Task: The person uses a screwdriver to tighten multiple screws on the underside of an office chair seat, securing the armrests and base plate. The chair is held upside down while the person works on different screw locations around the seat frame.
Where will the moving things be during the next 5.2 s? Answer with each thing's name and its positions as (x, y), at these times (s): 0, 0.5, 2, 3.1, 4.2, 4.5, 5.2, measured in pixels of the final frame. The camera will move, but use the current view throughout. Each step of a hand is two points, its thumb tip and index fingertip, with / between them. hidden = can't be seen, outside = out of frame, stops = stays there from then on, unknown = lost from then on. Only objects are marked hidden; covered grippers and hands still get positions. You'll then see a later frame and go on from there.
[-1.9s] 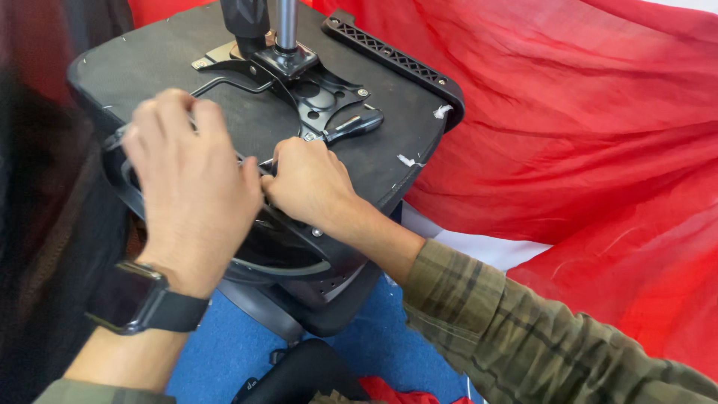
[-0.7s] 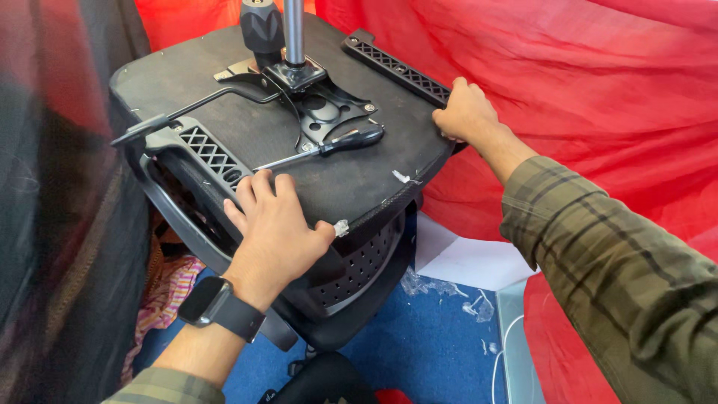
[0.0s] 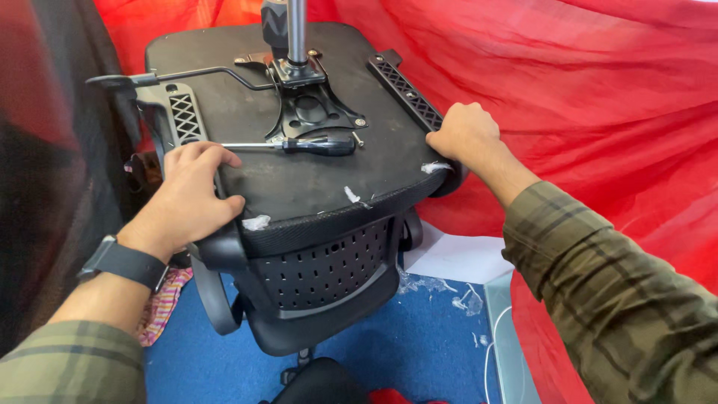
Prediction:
black office chair: (301, 155) (295, 161) (296, 166) (307, 168) (297, 172) stops
large black-handled screwdriver: hidden hidden (390, 159) (360, 152) (312, 152) (325, 148) (327, 142)
left hand: (238, 204)/(236, 164) (218, 183)/(216, 160) (302, 214)/(286, 206) (314, 218)/(318, 237) stops
right hand: (437, 138)/(456, 130) (421, 173)/(439, 148) (379, 64)/(387, 100) (365, 60)/(369, 108) (305, 153)/(307, 121) (318, 147)/(330, 107) (305, 117)/(321, 80)

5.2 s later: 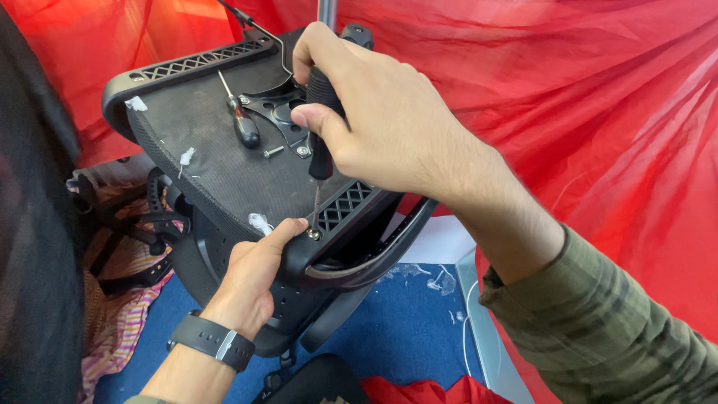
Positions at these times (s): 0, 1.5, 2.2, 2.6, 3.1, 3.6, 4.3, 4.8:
large black-handled screwdriver: (321, 137) (321, 145) (334, 146) (332, 147) (322, 145) (322, 147) (327, 142) (323, 145)
right hand: (296, 112)/(308, 71) (290, 124)/(313, 92) (306, 121)/(336, 92) (301, 116)/(315, 75) (299, 120)/(306, 77) (276, 127)/(329, 91) (307, 117)/(317, 87) (324, 111)/(318, 76)

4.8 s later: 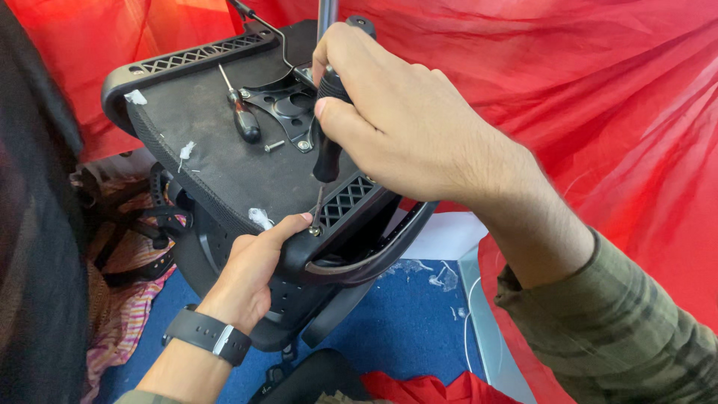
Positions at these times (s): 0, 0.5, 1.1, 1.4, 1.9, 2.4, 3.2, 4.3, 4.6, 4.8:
black office chair: (274, 168) (275, 170) (275, 169) (280, 169) (296, 169) (291, 170) (293, 170) (289, 170) (286, 170) (280, 170)
large black-handled screwdriver: (330, 140) (328, 142) (324, 140) (321, 137) (368, 141) (377, 148) (353, 152) (331, 146) (338, 149) (327, 144)
left hand: (304, 216)/(315, 234) (307, 218)/(315, 238) (308, 218)/(312, 241) (312, 219)/(315, 241) (328, 217)/(294, 235) (323, 222)/(305, 244) (324, 221)/(302, 244) (320, 219)/(317, 243) (319, 219)/(316, 244) (314, 220)/(320, 239)
right hand: (331, 104)/(325, 67) (312, 96)/(329, 84) (324, 85)/(330, 86) (301, 105)/(304, 82) (358, 108)/(382, 97) (375, 129)/(413, 115) (341, 122)/(368, 112) (329, 108)/(309, 91) (323, 106)/(345, 104) (322, 103)/(318, 87)

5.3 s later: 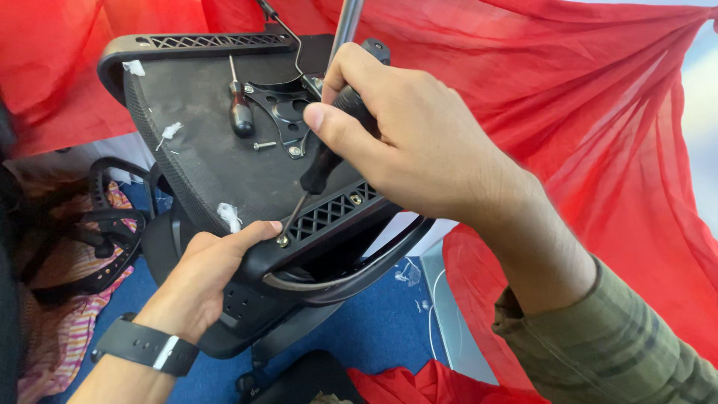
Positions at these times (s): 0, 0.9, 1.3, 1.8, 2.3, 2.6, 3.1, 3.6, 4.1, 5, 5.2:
black office chair: (258, 166) (246, 173) (243, 173) (243, 172) (242, 172) (243, 172) (242, 170) (240, 172) (245, 173) (231, 173) (233, 174)
large black-handled screwdriver: (330, 153) (285, 158) (285, 155) (290, 156) (282, 161) (291, 162) (286, 155) (279, 154) (287, 155) (265, 159) (272, 158)
left hand: (273, 227)/(278, 252) (245, 220)/(246, 238) (242, 219)/(246, 236) (244, 219)/(246, 237) (244, 218)/(247, 237) (246, 218)/(245, 238) (242, 217)/(243, 235) (244, 217)/(244, 236) (244, 222)/(248, 249) (233, 227)/(239, 244) (235, 229)/(240, 246)
right hand: (321, 118)/(340, 102) (259, 149)/(292, 105) (259, 152)/(278, 97) (270, 123)/(284, 96) (282, 149)/(268, 108) (244, 142)/(301, 115) (280, 134)/(310, 115) (246, 123)/(267, 88) (277, 149)/(278, 106) (263, 136)/(257, 102) (242, 134)/(279, 103)

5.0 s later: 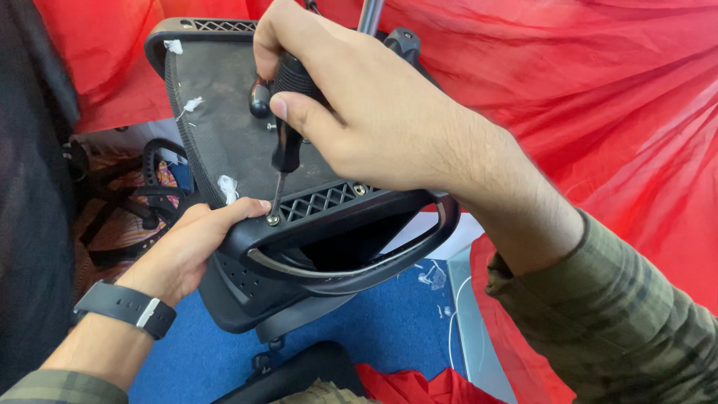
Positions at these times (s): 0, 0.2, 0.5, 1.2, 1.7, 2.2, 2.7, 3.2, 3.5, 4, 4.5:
black office chair: (264, 155) (265, 156) (264, 154) (269, 153) (294, 155) stops
large black-handled screwdriver: (289, 129) (299, 133) (295, 127) (321, 134) (285, 110) (256, 123) hidden hidden hidden (284, 103) (410, 120)
left hand: (262, 207)/(267, 224) (264, 208)/(269, 226) (261, 204)/(264, 230) (261, 203)/(264, 220) (249, 203)/(250, 220) (245, 203)/(248, 195) (244, 206)/(245, 219) (253, 204)/(255, 214) (256, 204)/(261, 215) (257, 203)/(263, 222) (253, 200)/(246, 220)
right hand: (289, 106)/(285, 72) (271, 108)/(308, 80) (295, 88)/(289, 62) (312, 95)/(323, 68) (273, 134)/(269, 31) (234, 144)/(260, 60) (237, 131)/(255, 43) (242, 142)/(226, 56) (242, 124)/(258, 61) (264, 112)/(306, 54) (415, 106)/(427, 70)

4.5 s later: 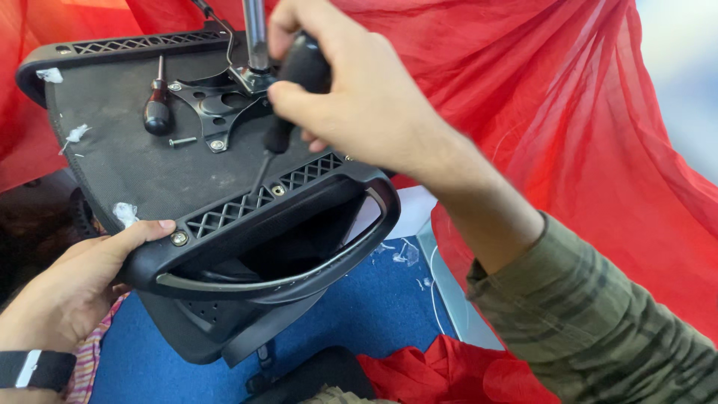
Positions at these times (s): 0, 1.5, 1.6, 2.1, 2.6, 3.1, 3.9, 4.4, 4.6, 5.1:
black office chair: (202, 171) (217, 173) (217, 172) (220, 173) (225, 170) (218, 172) stops
large black-handled screwdriver: (287, 112) (373, 115) (377, 115) (358, 105) (365, 101) (364, 102) (366, 108) (367, 103) (358, 108) (368, 105)
left hand: (168, 225)/(169, 248) (310, 236)/(292, 177) (307, 234)/(292, 174) (306, 232)/(294, 173) (333, 213)/(328, 208) (306, 202)/(308, 224) (302, 192)/(305, 200) stops
right hand: (287, 97)/(291, 59) (390, 110)/(375, 100) (396, 115)/(380, 99) (333, 95)/(360, 59) (364, 87)/(362, 51) (351, 79)/(376, 58) (386, 108)/(364, 93) (367, 93)/(365, 76) (337, 94)/(370, 77) (354, 80)/(382, 65)

